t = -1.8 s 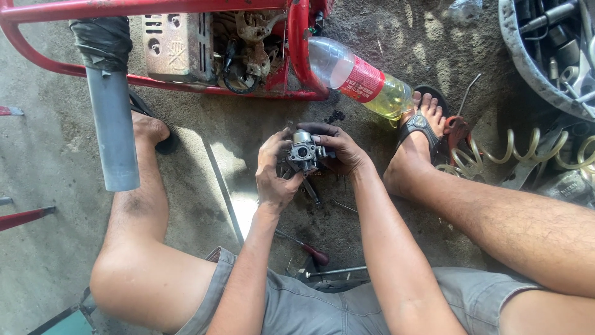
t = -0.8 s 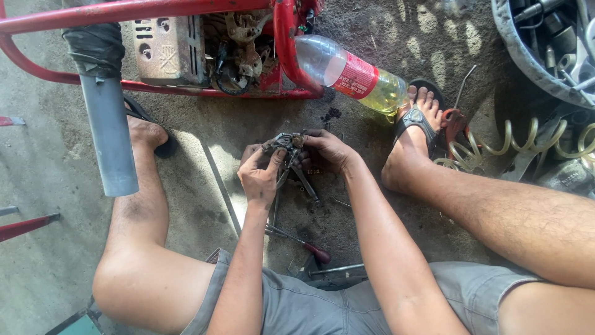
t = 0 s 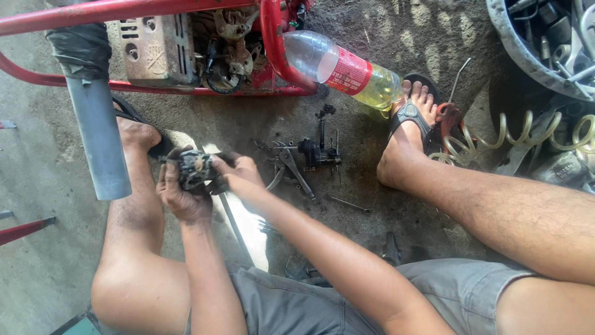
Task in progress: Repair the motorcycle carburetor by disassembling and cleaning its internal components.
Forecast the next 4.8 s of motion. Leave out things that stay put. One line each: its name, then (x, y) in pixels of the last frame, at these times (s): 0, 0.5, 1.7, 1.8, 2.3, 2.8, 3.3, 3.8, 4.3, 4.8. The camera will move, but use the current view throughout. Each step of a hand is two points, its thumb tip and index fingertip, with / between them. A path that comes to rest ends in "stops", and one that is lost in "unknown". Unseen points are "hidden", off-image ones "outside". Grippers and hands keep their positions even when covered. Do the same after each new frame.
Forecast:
silver carburetor: (193, 171) (173, 217) (186, 189) (185, 189) (206, 170) (224, 154) (227, 150) (228, 149) (225, 148) (242, 155)
left hand: (170, 160)/(176, 150) (147, 211)/(161, 199) (187, 195)/(181, 187) (191, 192)/(182, 181) (213, 180)/(198, 163) (223, 165)/(213, 143) (228, 162)/(214, 142) (229, 162)/(215, 141) (227, 163)/(212, 141) (251, 170)/(237, 144)
right hand: (203, 160)/(208, 159) (185, 215)/(191, 217) (193, 188)/(201, 190) (193, 188)/(200, 194) (218, 177)/(222, 172) (239, 151)/(248, 149) (252, 108)/(252, 89) (242, 104)/(239, 85) (258, 86)/(253, 79) (250, 138)/(249, 146)

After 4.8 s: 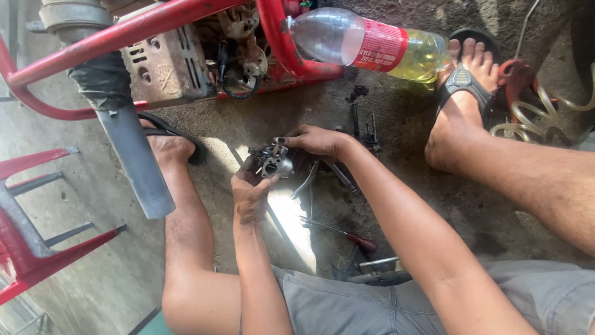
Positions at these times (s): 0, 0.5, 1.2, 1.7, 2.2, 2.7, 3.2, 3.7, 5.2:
silver carburetor: (273, 160) (285, 162) (308, 121) (313, 111) (314, 116) (317, 114) (320, 124) (320, 127) (286, 85)
left hand: (284, 176)/(266, 150) (286, 182)/(267, 147) (292, 131)/(286, 123) (302, 132)/(299, 128) (307, 140)/(306, 128) (306, 142)/(316, 128) (310, 144)/(309, 127) (313, 151)/(315, 132) (295, 145)/(279, 125)
right hand: (280, 140)/(280, 147) (290, 152)/(281, 151) (308, 131)/(304, 99) (317, 123)/(310, 90) (323, 126)/(308, 93) (324, 125)/(310, 96) (333, 128)/(320, 119) (336, 128)/(333, 127) (280, 87)/(304, 66)

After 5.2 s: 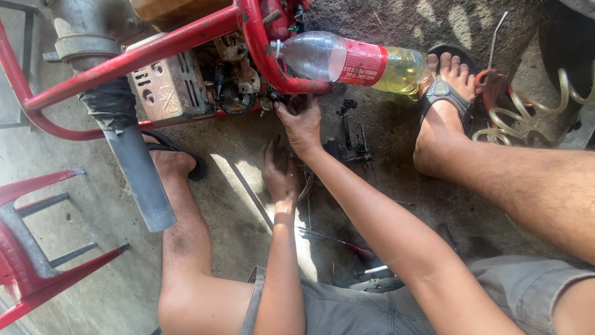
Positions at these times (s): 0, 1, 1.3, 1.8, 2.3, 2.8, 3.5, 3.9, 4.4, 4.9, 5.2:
silver carburetor: (282, 100) (286, 90) (287, 90) (293, 92) (297, 93) (298, 95) (279, 133) (274, 114) (291, 116) (292, 125) (293, 133)
left hand: (292, 156)/(276, 137) (297, 163)/(297, 144) (300, 160)/(301, 148) (307, 155)/(304, 145) (305, 154)/(301, 142) (299, 153)/(294, 138) (288, 149)/(252, 107) (288, 126)/(257, 105) (304, 132)/(276, 121) (295, 139)/(286, 138) (296, 146)/(283, 140)
right hand: (276, 102)/(298, 82) (268, 90)/(284, 78) (267, 93)/(285, 80) (278, 82)/(285, 78) (270, 84)/(282, 75) (274, 93)/(290, 78) (279, 126)/(274, 116) (295, 101)/(288, 98) (304, 106)/(293, 101) (306, 109)/(277, 106) (306, 116)/(276, 117)

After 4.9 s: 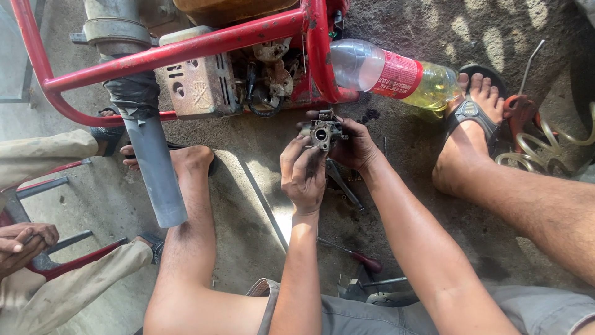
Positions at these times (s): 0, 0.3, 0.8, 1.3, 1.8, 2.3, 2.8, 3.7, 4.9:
silver carburetor: (323, 133) (322, 141) (320, 148) (314, 151) (301, 150) (323, 150) (357, 152) (405, 167) (413, 157)
black carburetor with hose: (363, 163) (363, 163) (363, 163) (363, 163) (363, 163) (363, 163) (363, 163) (359, 166) (362, 184)
left hand: (326, 148)/(318, 147) (327, 155)/(315, 148) (326, 160)/(308, 144) (321, 162)/(307, 147) (306, 169)/(301, 154) (217, 199)/(211, 195) (220, 197)/(219, 192) (355, 174)/(347, 171) (343, 184)/(347, 175)
right hand: (337, 117)/(306, 111) (335, 124)/(303, 122) (328, 128)/(300, 132) (318, 130)/(300, 137) (307, 136)/(298, 138) (326, 133)/(328, 140) (357, 130)/(343, 130) (429, 148)/(398, 137) (440, 129)/(412, 127)

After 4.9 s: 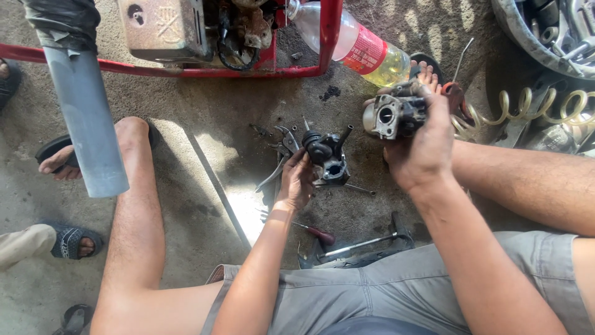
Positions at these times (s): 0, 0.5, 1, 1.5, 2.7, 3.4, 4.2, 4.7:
silver carburetor: (394, 114) (345, 162) (335, 196) (332, 194) (333, 194) (333, 193) (330, 193) (332, 173)
black carburetor with hose: (326, 157) (297, 163) (290, 165) (285, 157) (297, 151) (299, 150) (298, 152) (276, 142)
left hand: (309, 156)/(313, 148) (286, 154)/(301, 150) (286, 162)/(271, 160) (274, 155)/(287, 158) (303, 168)/(300, 158) (302, 164)/(300, 153) (306, 166)/(299, 158) (286, 152)/(279, 146)
right hand: (421, 87)/(396, 86) (333, 138)/(337, 152) (322, 182)/(314, 169) (319, 187)/(316, 166) (322, 181)/(318, 161) (320, 182)/(318, 159) (321, 184)/(311, 154) (323, 163)/(314, 124)

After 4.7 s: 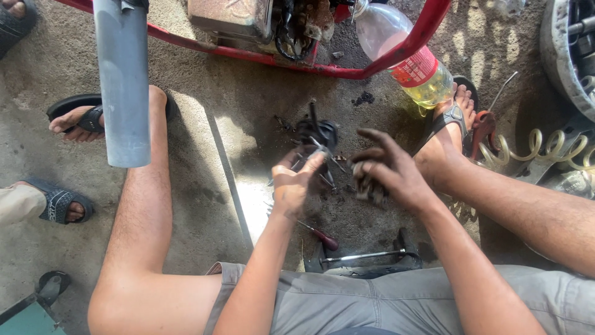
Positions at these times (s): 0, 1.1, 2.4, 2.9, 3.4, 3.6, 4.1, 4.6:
silver carburetor: (370, 183) (364, 157) (340, 157) (325, 184) (300, 177) (274, 172) (282, 171) (295, 168)
black carburetor with hose: (316, 141) (279, 141) (281, 150) (272, 154) (272, 154) hidden hidden hidden
left hand: (325, 153)/(315, 145) (291, 146)/(279, 142) (294, 180)/(280, 161) (341, 226)/(320, 155) (319, 211)/(286, 153) (294, 200)/(256, 149) (301, 205)/(260, 155) (310, 206)/(281, 165)
right hand: (364, 171)/(357, 130) (361, 138)/(351, 153) (338, 125)/(335, 135) (316, 151)/(318, 165) (327, 131)/(318, 165) (302, 175)/(300, 165) (302, 178)/(301, 148) (309, 184)/(304, 136)

